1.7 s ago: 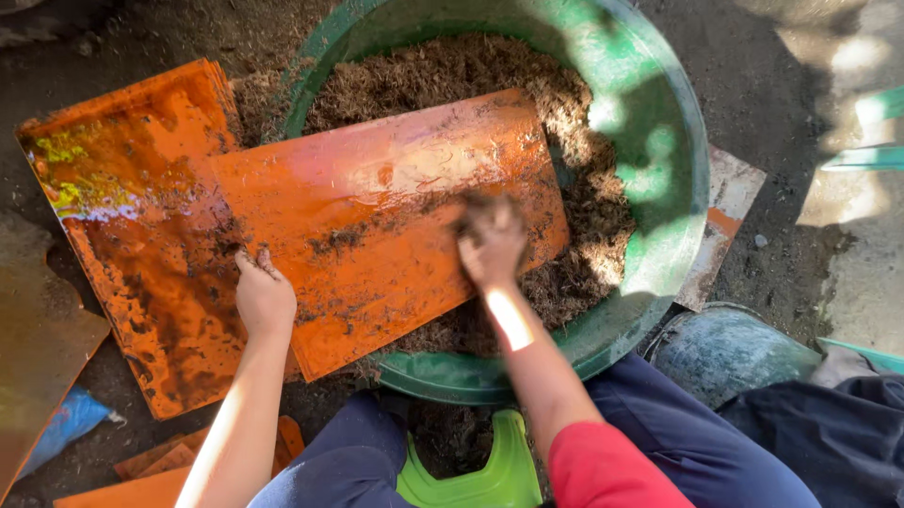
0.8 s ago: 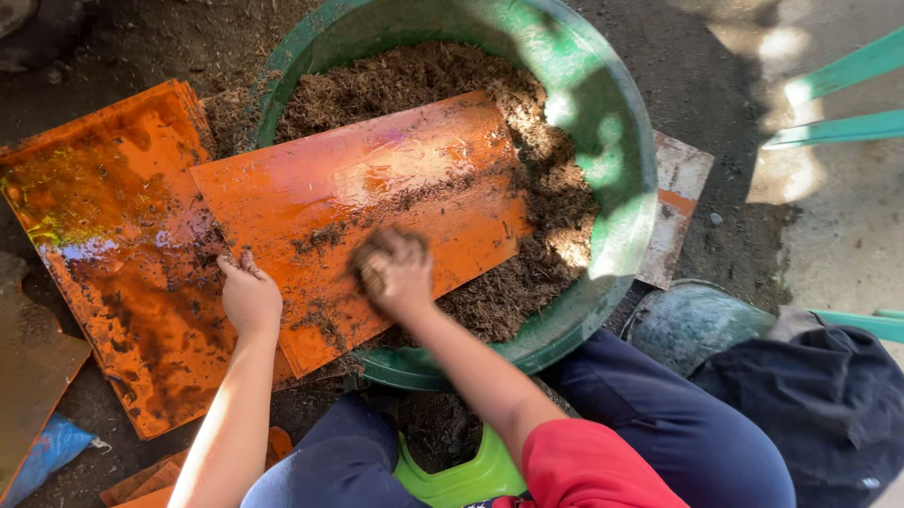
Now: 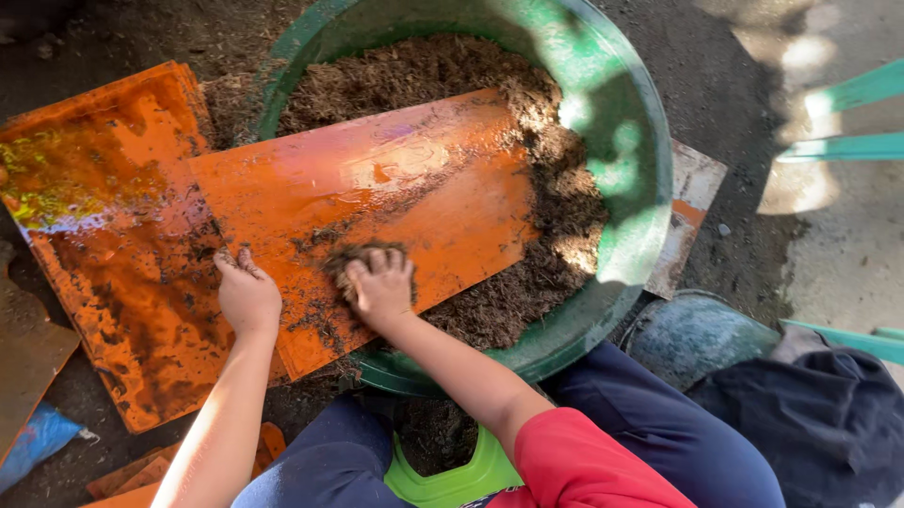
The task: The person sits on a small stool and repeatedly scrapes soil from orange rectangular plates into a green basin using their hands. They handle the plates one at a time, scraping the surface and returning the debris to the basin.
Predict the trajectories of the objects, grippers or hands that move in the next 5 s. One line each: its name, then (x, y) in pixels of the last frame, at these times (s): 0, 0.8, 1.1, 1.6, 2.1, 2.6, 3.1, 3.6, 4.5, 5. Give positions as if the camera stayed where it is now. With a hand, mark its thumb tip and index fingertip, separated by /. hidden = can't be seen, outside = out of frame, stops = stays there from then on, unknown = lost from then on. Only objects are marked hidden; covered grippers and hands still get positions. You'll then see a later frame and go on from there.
orange rectangular plate: (364, 226) (381, 230) (378, 236) (377, 239) (369, 240) (386, 225) (403, 222) (411, 216) (398, 220) (395, 223)
handful of brown fibrous soil: (360, 268) (352, 214) (396, 137) (380, 127) (515, 119) (435, 235) (416, 124) (273, 186) (294, 239) (340, 192)
left hand: (246, 257)/(216, 252) (256, 254)/(232, 252) (251, 259)/(231, 256) (249, 264)/(231, 260) (241, 270)/(216, 261) (258, 245)/(246, 244) (266, 248)/(266, 250) (256, 249)/(273, 236) (232, 260)/(251, 233) (230, 253)/(254, 246)
right hand: (369, 285)/(364, 266) (352, 238)/(342, 205) (398, 161)/(404, 137) (372, 146)/(378, 120) (494, 123)/(505, 108) (414, 247)/(421, 212) (389, 127)/(392, 95) (276, 227)/(258, 195) (289, 268)/(265, 247) (320, 217)/(312, 195)

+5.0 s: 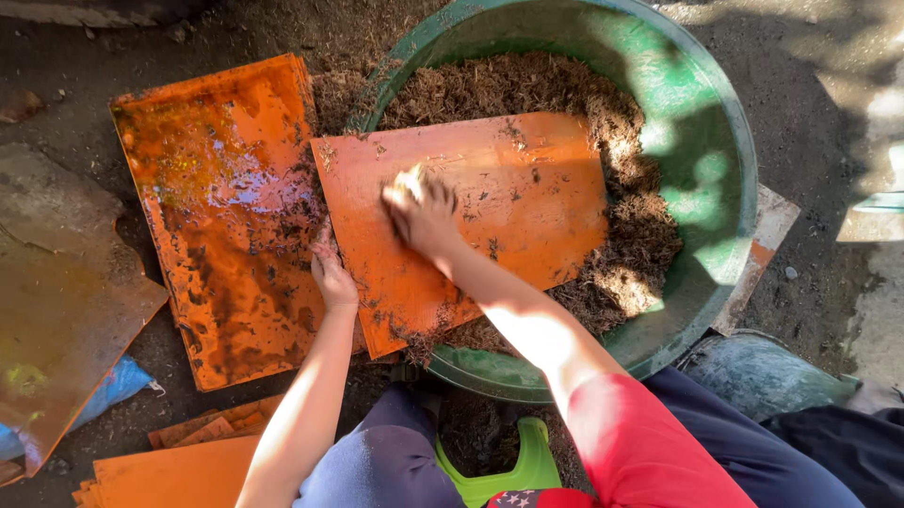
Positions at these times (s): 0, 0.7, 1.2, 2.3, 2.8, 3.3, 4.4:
orange rectangular plate: (460, 226) (457, 217) (453, 219) (451, 225) (457, 221) (456, 226) (427, 243)
handful of brown fibrous soil: (414, 190) (368, 230) (545, 254) hidden (565, 297) (439, 221) (557, 122)
left hand: (308, 235)/(327, 232) (304, 237)/(325, 218) (306, 244)/(322, 228) (327, 231)/(321, 212) (337, 220)/(331, 202) (334, 230)/(327, 210) (323, 255)/(309, 231)
right hand: (392, 211)/(388, 190) (361, 250)/(348, 228) (524, 253)/(528, 241) (606, 255)/(638, 223) (572, 313)/(570, 282) (409, 244)/(432, 196) (538, 125)/(546, 120)

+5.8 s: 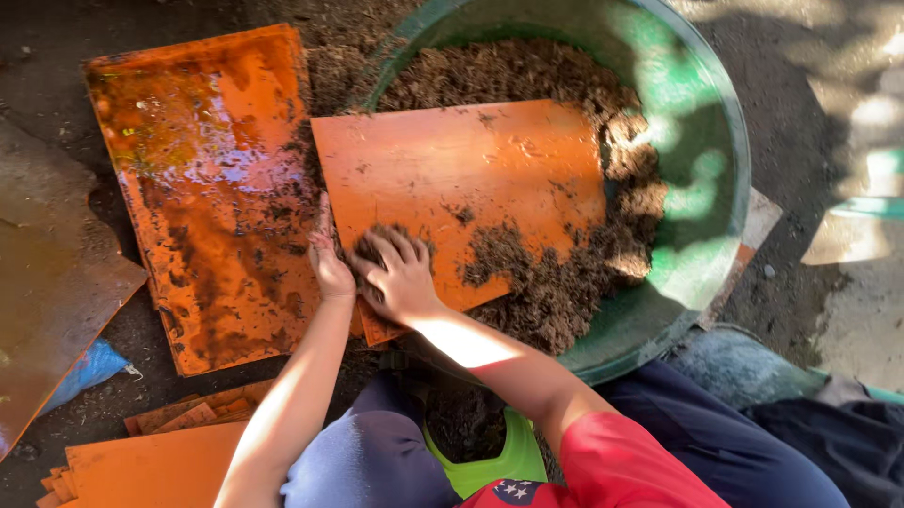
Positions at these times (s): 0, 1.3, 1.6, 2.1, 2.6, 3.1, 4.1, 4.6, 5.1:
orange rectangular plate: (459, 212) (432, 208) (455, 201) (462, 188) (458, 186) (444, 186) (386, 91) (252, 54) (211, 90)
handful of brown fibrous soil: (381, 251) (548, 214) (442, 214) (375, 280) (361, 297) (525, 240) hidden hidden (524, 270)
left hand: (309, 230)/(326, 200) (302, 226)/(294, 206) (303, 217)/(307, 198) (288, 207)/(320, 209) (288, 203)/(326, 204) (338, 236)/(322, 227) (252, 24)/(222, 6) outside outside
right hand: (363, 284)/(352, 257) (526, 200)/(556, 193) (425, 228)/(450, 188) (373, 311)/(352, 284) (363, 323)/(340, 312) (501, 237)/(501, 229) (569, 248)/(567, 221) (513, 303)/(514, 255) (528, 245)/(518, 225)

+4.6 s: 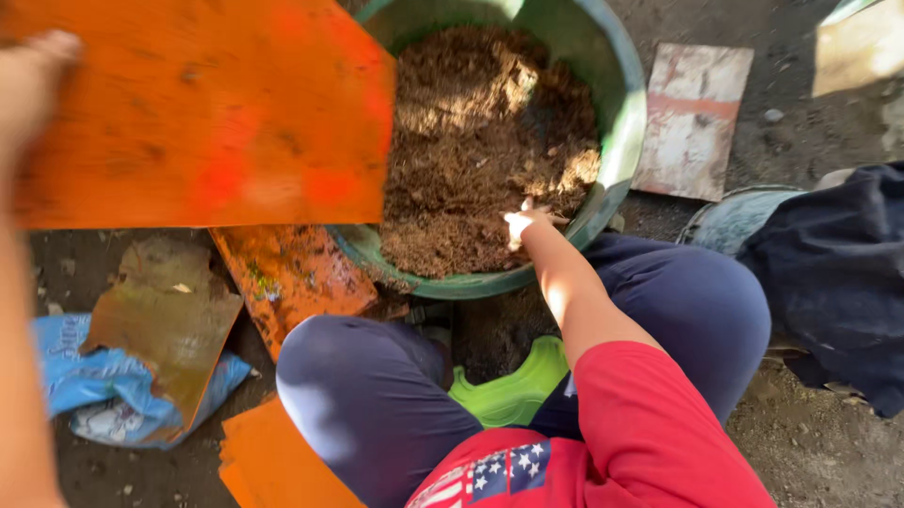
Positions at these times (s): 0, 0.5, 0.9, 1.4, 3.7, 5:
orange rectangular plate: (198, 113) (224, 160) (312, 210) (354, 247) (148, 259) outside
handful of brown fibrous soil: hidden (509, 216) (407, 190) (448, 139) hidden hidden
left hand: (124, 66)/(87, 43) (115, 166)/(117, 165) (220, 255)/(213, 245) (271, 309)/(262, 300) outside (391, 504)/(394, 502)
right hand: (508, 246)/(498, 207) (500, 191)/(491, 180) (395, 196)/(403, 159) (437, 159)/(438, 144) (491, 90)/(483, 57) (284, 340)/(268, 340)

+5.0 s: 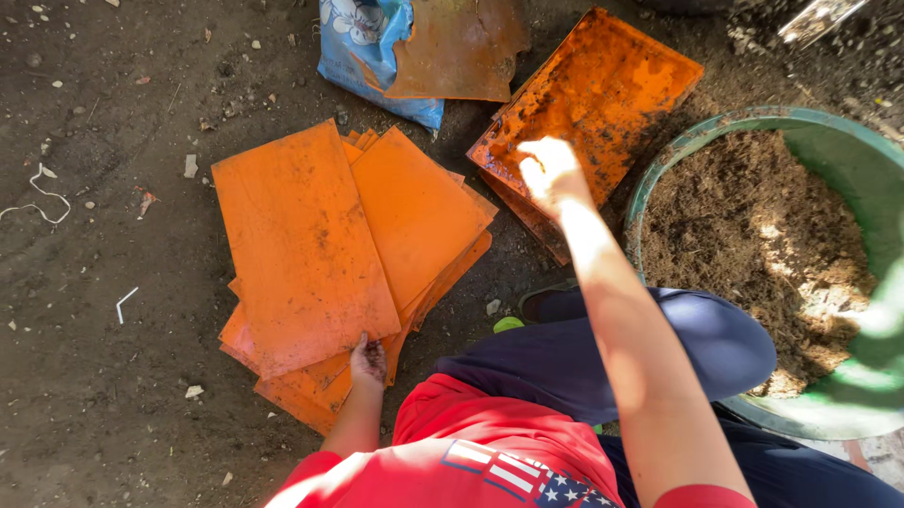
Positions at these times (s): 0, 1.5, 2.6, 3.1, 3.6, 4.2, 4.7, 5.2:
orange rectangular plate: (302, 247) (356, 187) stops
wet stained orange rectangular plate: (590, 113) (590, 113) (612, 111) (603, 95) (560, 87) (530, 93) (684, 28) (759, 216)
left hand: (362, 315)/(362, 316) (458, 166)/(455, 147) (567, 208)/(560, 219) (562, 186)/(555, 175) (512, 157)/(507, 137) (520, 154)/(526, 127) (679, 104)/(703, 58) (664, 203)/(682, 188)
right hand: (528, 165)/(523, 149) (626, 156)/(625, 138) (675, 166)/(667, 158) (680, 171)/(673, 161) (655, 165)/(629, 185) (604, 155)/(582, 157) (710, 118)/(707, 121) (752, 279)/(746, 269)

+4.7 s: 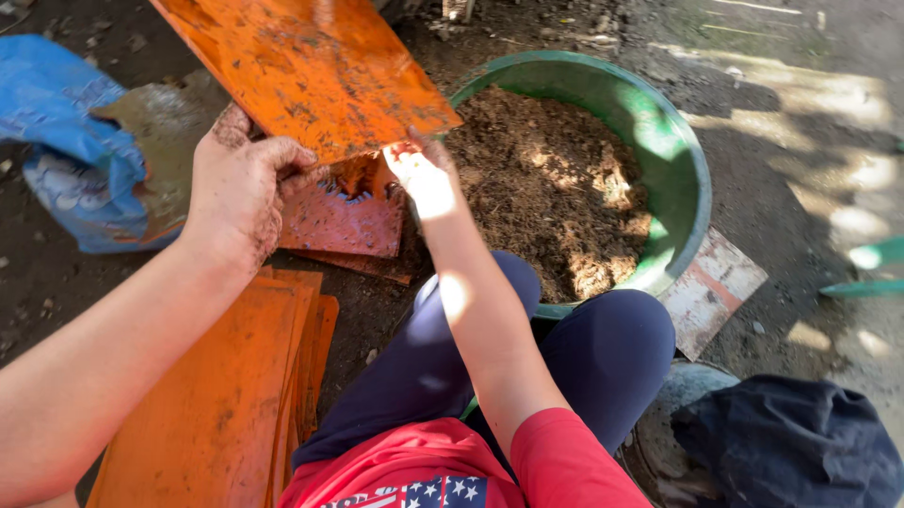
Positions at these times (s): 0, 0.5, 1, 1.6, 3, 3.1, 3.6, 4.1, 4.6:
wet stained orange rectangular plate: (311, 71) (527, 153) (498, 190) (496, 194) (496, 189) (498, 189) (500, 190) (496, 198) (486, 200)
handful of brown fibrous soil: hidden hidden hidden hidden (526, 294) (527, 301) (549, 285) (472, 196) (615, 241)
left hand: (298, 144)/(290, 102) (443, 188)/(453, 167) (384, 192)/(381, 188) (392, 176)/(394, 187) (406, 175)/(404, 184) (405, 174)/(406, 179) (410, 174)/(409, 180) (402, 192)/(397, 194) (390, 205)/(385, 203)
right hand: (403, 115)/(406, 118) (548, 204)/(541, 198) (497, 298)/(528, 266) (494, 311)/(517, 276) (514, 299)/(531, 285) (511, 302)/(527, 281) (535, 286)/(545, 268) (444, 194)/(452, 169) (606, 232)/(622, 229)

